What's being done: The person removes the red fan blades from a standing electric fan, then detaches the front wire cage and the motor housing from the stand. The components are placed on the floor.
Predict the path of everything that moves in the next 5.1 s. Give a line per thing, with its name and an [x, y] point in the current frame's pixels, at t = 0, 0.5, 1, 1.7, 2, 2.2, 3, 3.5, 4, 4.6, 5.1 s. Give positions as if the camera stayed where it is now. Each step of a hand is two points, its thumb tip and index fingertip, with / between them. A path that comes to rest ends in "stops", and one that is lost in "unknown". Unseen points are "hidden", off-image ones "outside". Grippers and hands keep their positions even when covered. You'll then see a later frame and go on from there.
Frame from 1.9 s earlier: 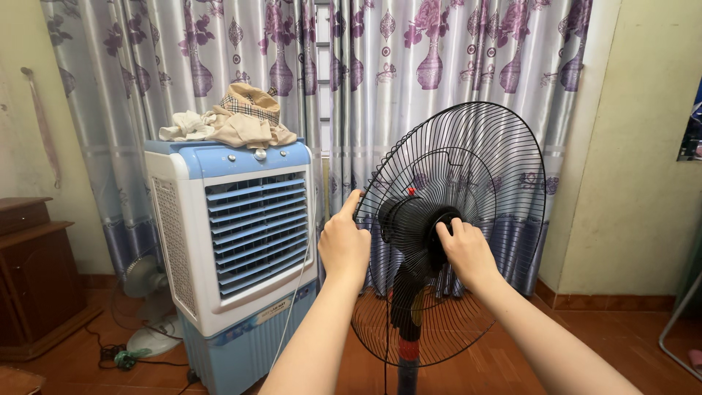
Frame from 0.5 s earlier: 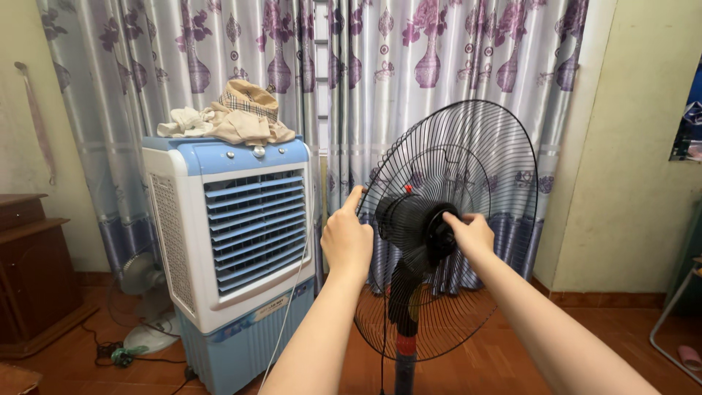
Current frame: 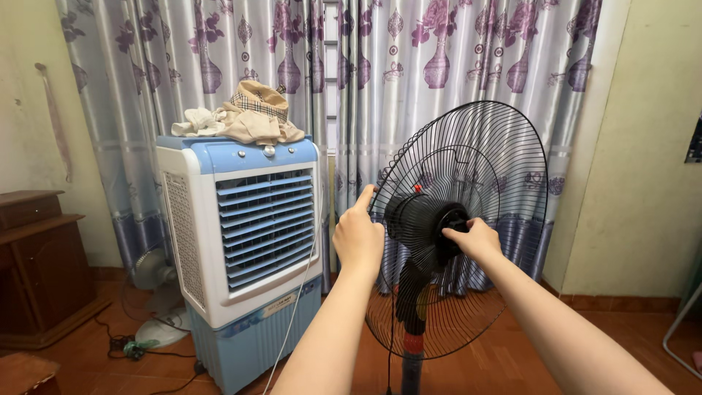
right hand: [446, 233]/[472, 226] [447, 235]/[473, 223] [446, 239]/[469, 222] [446, 242]/[469, 221] stops

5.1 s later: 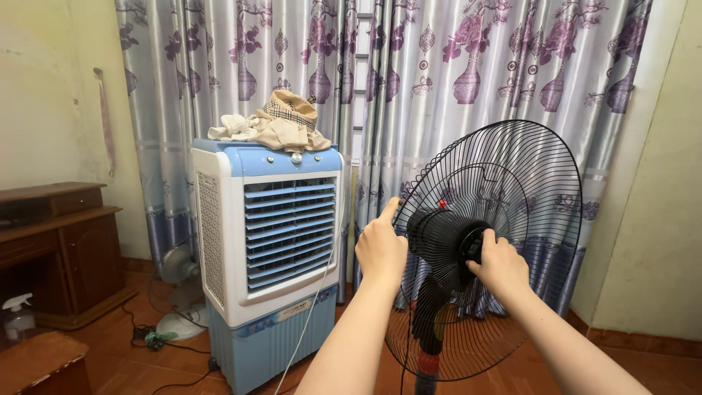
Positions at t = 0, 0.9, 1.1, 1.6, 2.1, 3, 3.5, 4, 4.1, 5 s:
black wire rear fan cage: [480, 248] [480, 245] [480, 245] [477, 243] [478, 245] [480, 247] [466, 231] [462, 214] [463, 218] [490, 245]
black plastic locking nut: [476, 248] [477, 247] [476, 246] [473, 244] [474, 247] [487, 250] [470, 239] [458, 230] [458, 236] [492, 289]
left hand: [390, 239]/[394, 198] [389, 239]/[394, 197] [389, 239]/[393, 197] [389, 239]/[392, 198] [388, 239]/[392, 197] [386, 235]/[393, 198] [369, 193]/[380, 167] [363, 180]/[372, 159] [369, 180]/[376, 160] [414, 165]/[420, 156]
right hand: [470, 265]/[489, 237] [469, 263]/[486, 234] [468, 263]/[486, 236] [470, 265]/[481, 235] [473, 266]/[482, 239] [472, 256]/[498, 242] [461, 246]/[487, 256] [449, 235]/[470, 232] [449, 240]/[469, 235] [484, 270]/[496, 303]

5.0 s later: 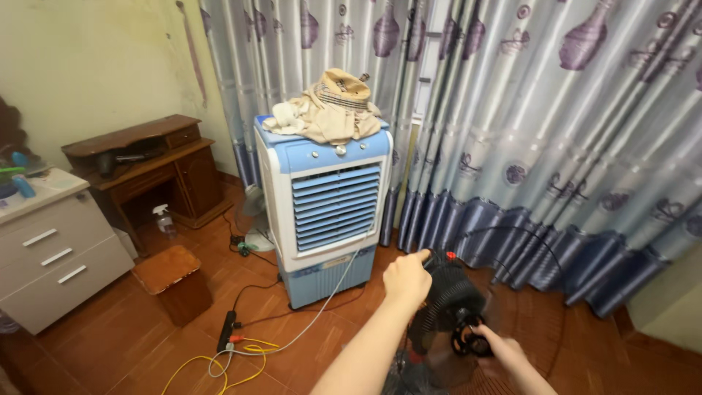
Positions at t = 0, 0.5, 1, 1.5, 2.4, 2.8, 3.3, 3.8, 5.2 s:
black wire rear fan cage: [474, 331] [466, 337] [468, 347] [483, 358] outside outside outside outside outside
black plastic locking nut: [478, 343] [484, 327] [482, 333] [489, 341] [630, 392] outside outside outside outside
left hand: [416, 270]/[429, 253] [429, 264]/[436, 248] [438, 277]/[439, 257] [463, 279]/[464, 258] [540, 304]/[539, 289] [590, 370]/[593, 348] outside outside outside
right hand: [476, 329]/[480, 351] [480, 314]/[487, 325] [479, 314]/[482, 328] [485, 322]/[487, 333] [605, 391]/[639, 381] outside outside outside outside

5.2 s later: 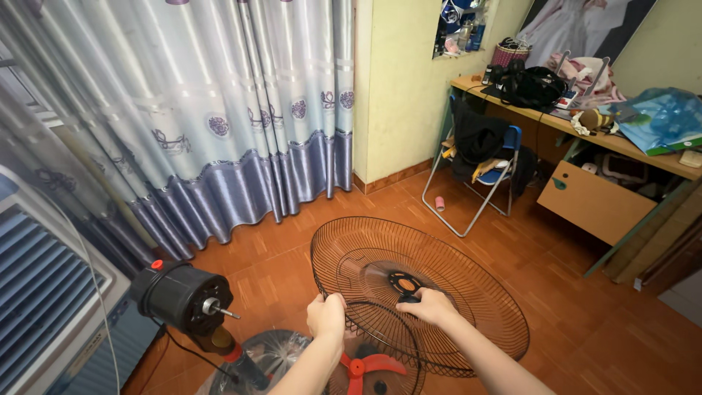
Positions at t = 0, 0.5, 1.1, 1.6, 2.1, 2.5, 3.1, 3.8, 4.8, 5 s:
black wire rear fan cage: [412, 291] [403, 291] [402, 306] [396, 301] [398, 277] [395, 281] [409, 295] [429, 249] [411, 227] [434, 226]
black plastic locking nut: [408, 301] [404, 305] [404, 323] [398, 313] [399, 294] [402, 302] [417, 313] [417, 285] [398, 270] [396, 262]
left hand: [338, 302]/[339, 303] [335, 305]/[335, 305] [336, 319]/[334, 315] [333, 315]/[328, 312] [341, 291]/[330, 276] [338, 295]/[326, 276] [348, 299]/[345, 286] [382, 274]/[353, 265] [353, 298]/[321, 291] [363, 300]/[328, 292]
right hand: [398, 309]/[415, 300] [399, 320]/[407, 298] [398, 336]/[408, 315] [394, 330]/[400, 302] [395, 309]/[402, 281] [396, 316]/[405, 298] [415, 329]/[419, 317] [421, 294]/[420, 288] [397, 258]/[398, 261] [400, 250]/[393, 258]

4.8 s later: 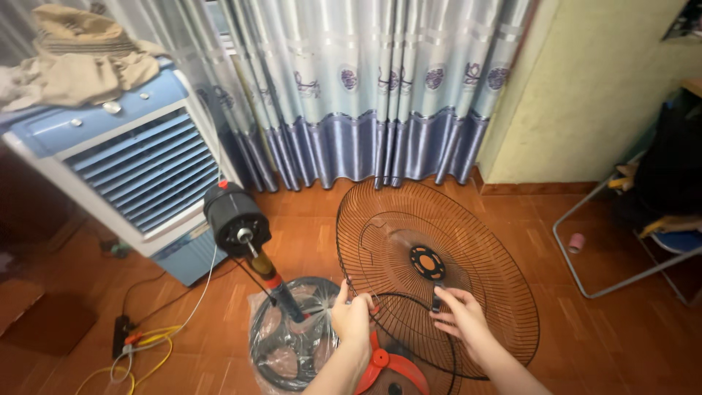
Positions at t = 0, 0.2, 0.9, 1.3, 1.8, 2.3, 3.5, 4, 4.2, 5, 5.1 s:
black wire rear fan cage: [433, 272] [454, 288] [441, 357] [430, 373] [418, 383] [407, 370] [402, 380] outside outside hidden hidden
black plastic locking nut: [437, 302] [438, 293] [438, 332] [423, 348] [414, 371] [416, 380] [400, 382] hidden hidden hidden hidden
left hand: [367, 301]/[346, 277] [375, 311]/[350, 282] [386, 371]/[365, 351] [381, 377]/[368, 360] [374, 383]/[369, 369] [369, 384]/[361, 373] [362, 379]/[346, 370] [322, 380]/[304, 363] [300, 383]/[277, 368] outside outside
right hand: [440, 290]/[444, 292] [447, 283]/[439, 287] [434, 329]/[439, 319] [419, 351]/[424, 337] [410, 379]/[416, 364] [414, 388]/[414, 366] [397, 376]/[397, 354] [360, 360]/[356, 339] [348, 355]/[344, 332] [293, 359]/[288, 328] [295, 345]/[291, 318]

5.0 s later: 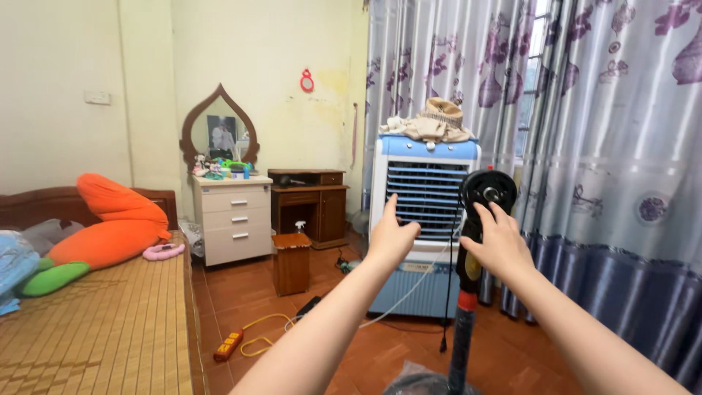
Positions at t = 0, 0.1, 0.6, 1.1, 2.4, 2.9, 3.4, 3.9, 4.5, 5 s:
left hand: [416, 229]/[392, 192] [414, 231]/[391, 196] [414, 243]/[391, 212] [454, 231]/[434, 191] [449, 229]/[423, 197] [437, 238]/[413, 206] [440, 232]/[417, 206] [428, 252]/[413, 238] [471, 240]/[458, 222] [472, 250]/[448, 233]
right hand: [464, 240]/[480, 202] [470, 235]/[485, 199] [486, 222]/[504, 190] [487, 221]/[503, 191] [479, 205]/[488, 187] [490, 210]/[505, 169] [487, 216]/[512, 174] [451, 277]/[475, 271] [465, 258]/[477, 263] [464, 250]/[478, 258]

